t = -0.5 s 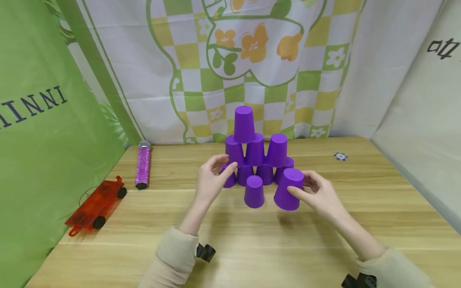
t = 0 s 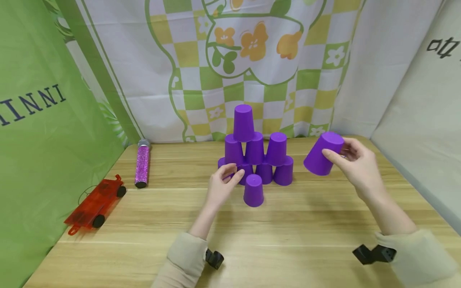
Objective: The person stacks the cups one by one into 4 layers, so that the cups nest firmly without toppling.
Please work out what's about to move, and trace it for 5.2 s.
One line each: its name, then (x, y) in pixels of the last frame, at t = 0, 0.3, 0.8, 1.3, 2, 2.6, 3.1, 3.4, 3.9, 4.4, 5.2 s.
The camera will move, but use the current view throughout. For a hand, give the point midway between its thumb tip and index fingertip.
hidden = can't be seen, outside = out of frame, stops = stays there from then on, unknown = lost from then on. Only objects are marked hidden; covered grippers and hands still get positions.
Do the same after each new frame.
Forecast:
purple plastic cup: (323, 154) (320, 136) (299, 119) (274, 118) (268, 123) stops
purple plastic cup: (254, 191) (254, 191) (254, 191) (255, 191) (254, 191) (254, 191) (248, 189) (240, 184) (228, 161) (227, 141) (238, 93)
left hand: (242, 168) (250, 174) (257, 181) (259, 182) (258, 183) (257, 184) (251, 180) (242, 174) (229, 149) (227, 129) (242, 80)
right hand: (329, 147) (326, 129) (303, 111) (277, 111) (272, 116) (274, 118) (292, 126) (298, 138) (292, 161) (287, 165) (287, 166)

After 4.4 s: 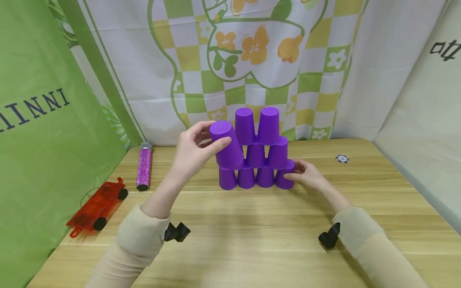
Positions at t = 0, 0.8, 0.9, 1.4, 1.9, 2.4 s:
purple plastic cup: (227, 145) (237, 97) (242, 93) (255, 90) (258, 94) (257, 94)
left hand: (228, 132) (242, 83) (247, 81) (259, 77) (262, 81) (259, 83)

